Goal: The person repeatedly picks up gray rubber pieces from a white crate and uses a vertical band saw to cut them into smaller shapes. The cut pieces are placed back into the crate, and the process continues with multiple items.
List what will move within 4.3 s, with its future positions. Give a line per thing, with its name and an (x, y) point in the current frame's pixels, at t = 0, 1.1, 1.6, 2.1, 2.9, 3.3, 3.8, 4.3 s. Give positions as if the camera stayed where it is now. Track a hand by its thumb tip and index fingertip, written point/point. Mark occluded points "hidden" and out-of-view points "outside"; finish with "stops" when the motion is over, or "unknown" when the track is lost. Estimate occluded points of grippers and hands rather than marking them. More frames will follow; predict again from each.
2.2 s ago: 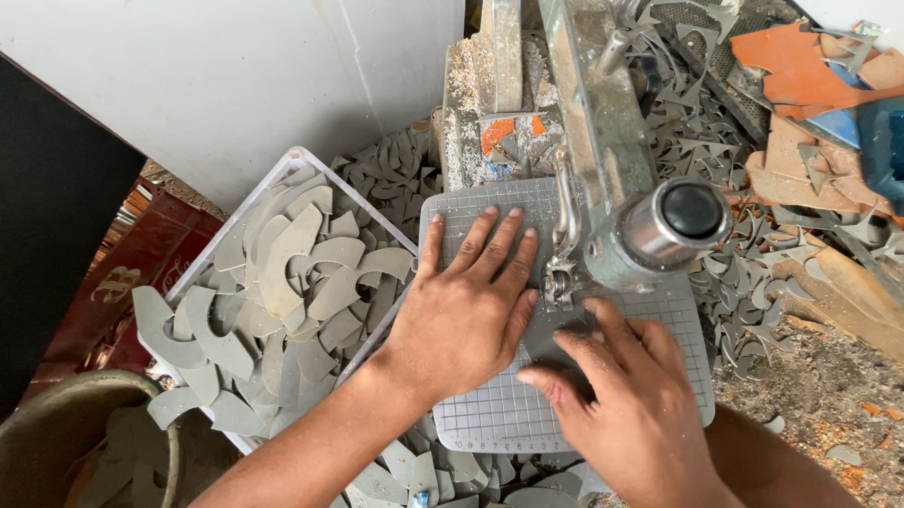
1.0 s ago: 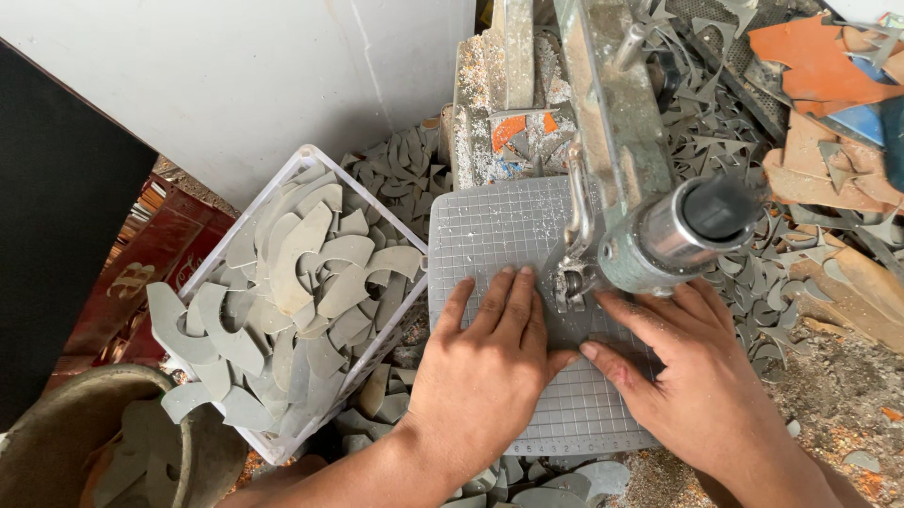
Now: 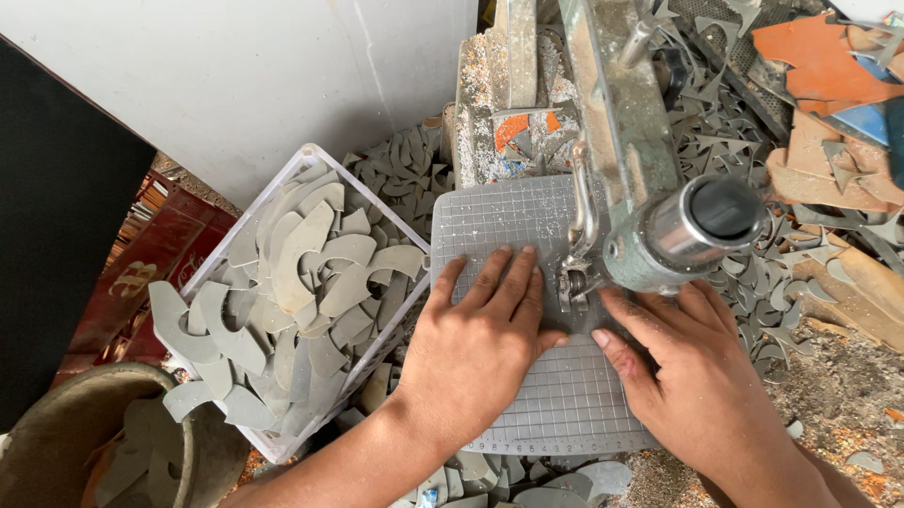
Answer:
gray curved rubber piece: (565, 313) (553, 283) (549, 276) (549, 266) (503, 190) (237, 250) (348, 321) (348, 321)
small gray rubber offcut: hidden hidden hidden hidden (652, 298) (809, 288) hidden hidden
left hand: (558, 342)/(528, 277) (556, 330)/(529, 260) (554, 321)/(530, 253) (553, 314)/(531, 245) (483, 225)/(443, 197) (241, 250)/(223, 241) (273, 316)/(251, 287) (274, 339)/(262, 317)
right hand: (604, 341)/(607, 294) (605, 339)/(610, 294) (601, 338)/(604, 292) (597, 331)/(604, 294) (615, 295)/(623, 272) (778, 289)/(818, 269) (613, 401)/(624, 367) (594, 470)/(599, 450)

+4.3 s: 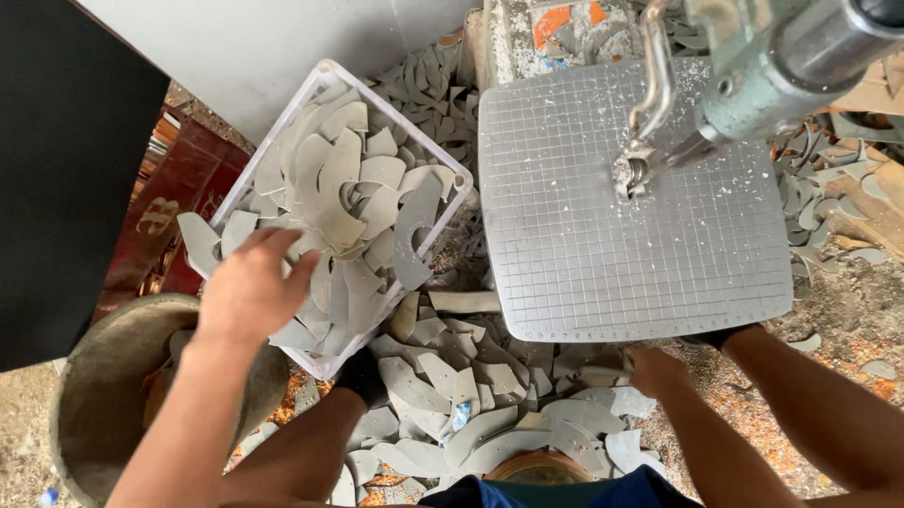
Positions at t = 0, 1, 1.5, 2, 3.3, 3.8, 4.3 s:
gray curved rubber piece: (412, 226) (231, 247) (281, 225) stops
gray curved rubber piece: hidden (688, 396) (804, 375) (723, 298) (642, 229) (637, 226) (640, 221)
left hand: (312, 259)/(296, 239) (227, 269)/(219, 261) (263, 222)/(258, 216) (410, 214)/(402, 202) (601, 284)/(583, 240) (596, 275)/(577, 227) (581, 258)/(571, 209)
right hand: (620, 381)/(624, 365) (676, 401)/(682, 387) (858, 386)/(828, 336) (805, 290)/(768, 250) (675, 262)/(689, 179) (668, 259)/(688, 183) (657, 254)/(696, 195)

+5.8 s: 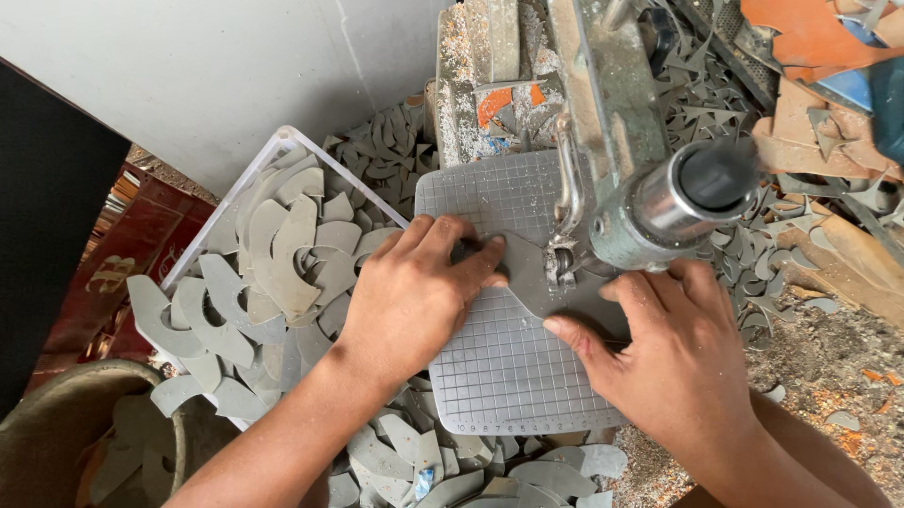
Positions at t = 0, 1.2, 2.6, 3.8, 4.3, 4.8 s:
gray curved rubber piece: (558, 289) (572, 295) (561, 293) (561, 304) (557, 309) (565, 311)
left hand: (499, 289)/(496, 247) (575, 396)/(515, 302) (570, 346)/(512, 258) (541, 305)/(518, 225) (537, 289)/(521, 217) (579, 357)/(512, 287)
right hand: (556, 331)/(615, 301) (657, 359)/(638, 326) (588, 377)/(599, 331) (547, 355)/(573, 319) (536, 349)/(567, 309) (596, 338)/(594, 262)

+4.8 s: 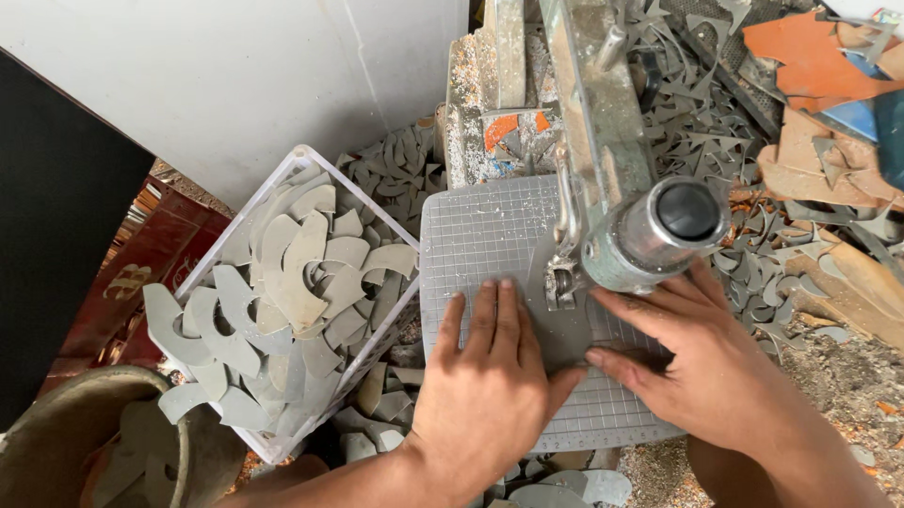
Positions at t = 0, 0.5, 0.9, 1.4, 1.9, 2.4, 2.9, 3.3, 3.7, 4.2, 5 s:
gray curved rubber piece: (565, 332) (562, 326) (559, 323) (550, 315) (543, 303) (540, 291) (537, 280) (541, 270) (541, 263) (502, 176) (254, 346)
left hand: (577, 377)/(514, 307) (560, 362)/(512, 291) (554, 355)/(509, 283) (550, 345)/(512, 274) (542, 336)/(524, 262) (539, 323)/(528, 254) (540, 320)/(527, 249) (540, 316)/(534, 247) (535, 310)/(539, 249) (463, 226)/(429, 214) (237, 345)/(240, 334)
right hand: (595, 359)/(593, 285) (589, 359)/(594, 286) (583, 353)/(601, 286) (575, 344)/(603, 286) (595, 328)/(598, 291) (590, 325)/(596, 288) (591, 317)/(595, 289) (591, 316)/(594, 291) (587, 310)/(590, 285) (611, 294)/(617, 267) (680, 306)/(684, 280)

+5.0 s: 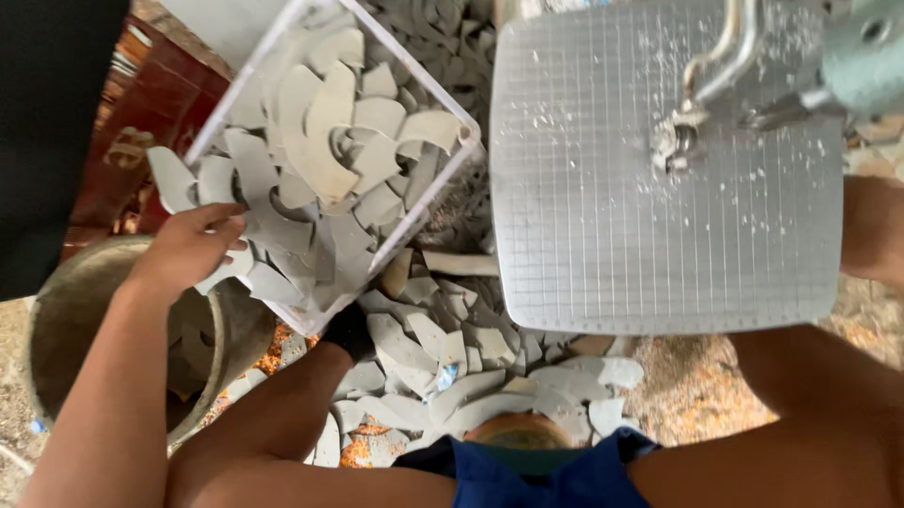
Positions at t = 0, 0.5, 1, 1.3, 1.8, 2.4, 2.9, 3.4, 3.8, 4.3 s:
gray curved rubber piece: hidden hidden (839, 283) (812, 205) (705, 229) (672, 212) (671, 206) (671, 201) (668, 196) (665, 191)
left hand: (255, 216)/(256, 206) (240, 226)/(240, 220) (295, 208)/(292, 186) (552, 291)/(559, 256) (632, 329)/(615, 245) (613, 272)/(606, 217) (609, 259)/(606, 206) (604, 240)/(602, 190) (591, 221)/(596, 175) (579, 195)/(587, 150)
right hand: (756, 196)/(765, 166) (578, 307)/(591, 285) (787, 285)/(780, 255) (739, 304)/(732, 274) (747, 279)/(752, 239) (721, 252)/(738, 192) (716, 236)/(740, 175) (707, 229)/(742, 170) (695, 234)/(742, 175) (678, 238)/(727, 179)

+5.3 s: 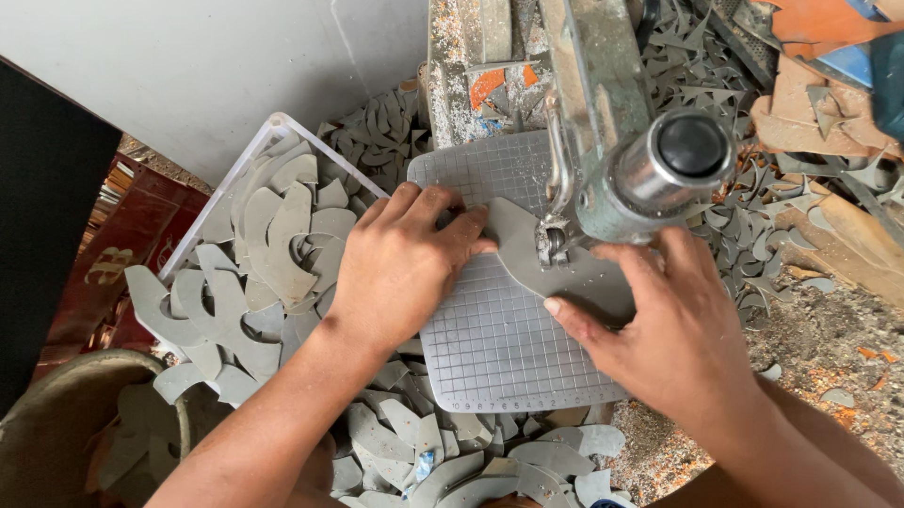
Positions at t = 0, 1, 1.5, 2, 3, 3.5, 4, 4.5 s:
left hand: (487, 249)/(479, 212) (539, 323)/(501, 259) (530, 307)/(501, 246) (528, 296)/(501, 232) (519, 273)/(512, 212) (512, 266)/(515, 203) (509, 257)/(512, 201) (568, 337)/(511, 266)
right hand: (560, 314)/(605, 251) (609, 355)/(611, 310) (593, 354)/(615, 331) (579, 353)/(582, 301) (546, 347)/(555, 310) (534, 343)/(546, 304) (520, 345)/(541, 294) (588, 319)/(585, 209)

